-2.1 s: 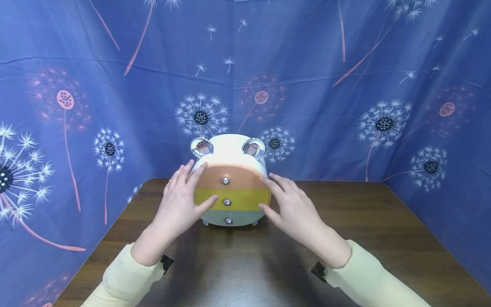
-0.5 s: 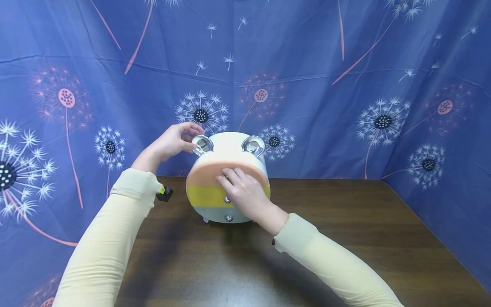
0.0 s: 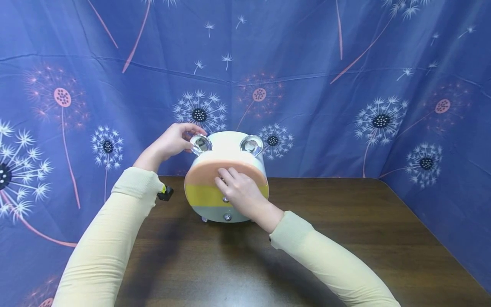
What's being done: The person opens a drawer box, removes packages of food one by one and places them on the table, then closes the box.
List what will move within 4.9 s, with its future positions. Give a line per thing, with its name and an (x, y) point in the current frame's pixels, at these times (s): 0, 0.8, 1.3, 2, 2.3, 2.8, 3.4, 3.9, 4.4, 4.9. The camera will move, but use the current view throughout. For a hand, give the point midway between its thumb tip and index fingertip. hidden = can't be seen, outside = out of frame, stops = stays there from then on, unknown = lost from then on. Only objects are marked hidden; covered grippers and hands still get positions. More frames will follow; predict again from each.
peach drawer with silver knob: (225, 175) (224, 175) (224, 178) (223, 183) (223, 187) (223, 191) (223, 194) stops
right hand: (223, 181) (222, 182) (221, 187) (219, 197) (217, 203) (216, 212) (215, 218) (216, 220) (219, 212) (225, 185)

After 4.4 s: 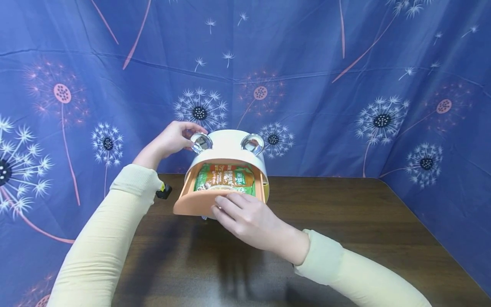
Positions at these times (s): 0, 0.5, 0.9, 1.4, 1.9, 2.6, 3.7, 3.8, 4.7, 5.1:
green and brown food packet: (225, 178) (225, 178) (225, 178) (225, 178) (218, 181) (217, 181) (222, 177) (222, 177) (228, 175) (233, 170)
right hand: (219, 211) (225, 183) (228, 176) (221, 182) (222, 184) (220, 182) (223, 170) (223, 169) (223, 164) (229, 151)

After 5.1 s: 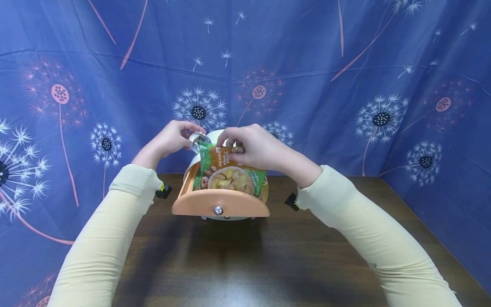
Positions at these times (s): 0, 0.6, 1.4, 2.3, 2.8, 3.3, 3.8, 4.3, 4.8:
green and brown food packet: (230, 171) (257, 147) (299, 149) (315, 172) (316, 185) (312, 191) (310, 198) stops
right hand: (227, 151) (258, 126) (307, 129) (327, 153) (330, 171) (329, 181) (327, 189) stops

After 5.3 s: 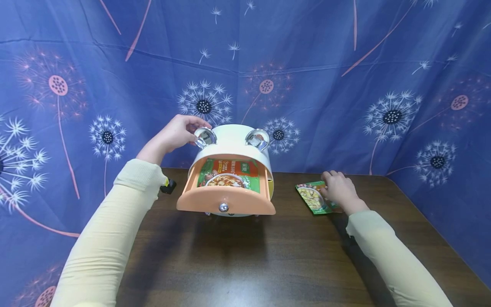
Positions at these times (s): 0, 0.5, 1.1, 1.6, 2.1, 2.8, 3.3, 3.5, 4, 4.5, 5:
right hand: (328, 185) (322, 177) (308, 165) (295, 158) (275, 151) (239, 162) (227, 179) (226, 181) (224, 181) stops

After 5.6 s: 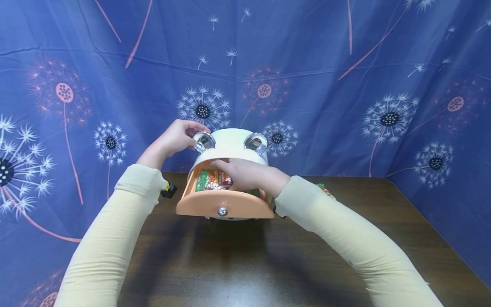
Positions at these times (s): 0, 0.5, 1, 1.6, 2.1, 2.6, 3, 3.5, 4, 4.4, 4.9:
green and red food packet: (218, 181) (217, 181) (218, 181) (218, 181) (226, 184) (222, 184) (221, 183) (221, 181) (226, 180) (229, 175) (235, 163)
right hand: (219, 182) (221, 182) (226, 183) (227, 183) (230, 169) (227, 184) (223, 184) (222, 177) (223, 167) (223, 158) (233, 142)

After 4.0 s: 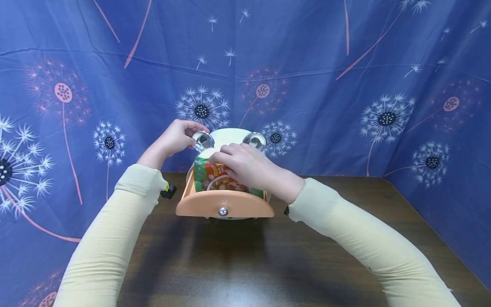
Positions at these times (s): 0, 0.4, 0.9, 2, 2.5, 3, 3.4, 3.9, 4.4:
green and red food packet: (226, 178) (228, 173) (234, 160) (284, 142) (305, 149) (317, 161) (323, 173) (327, 188) (338, 195)
right hand: (222, 166) (223, 157) (232, 141) (290, 122) (314, 130) (327, 144) (335, 155) (339, 173) (353, 179)

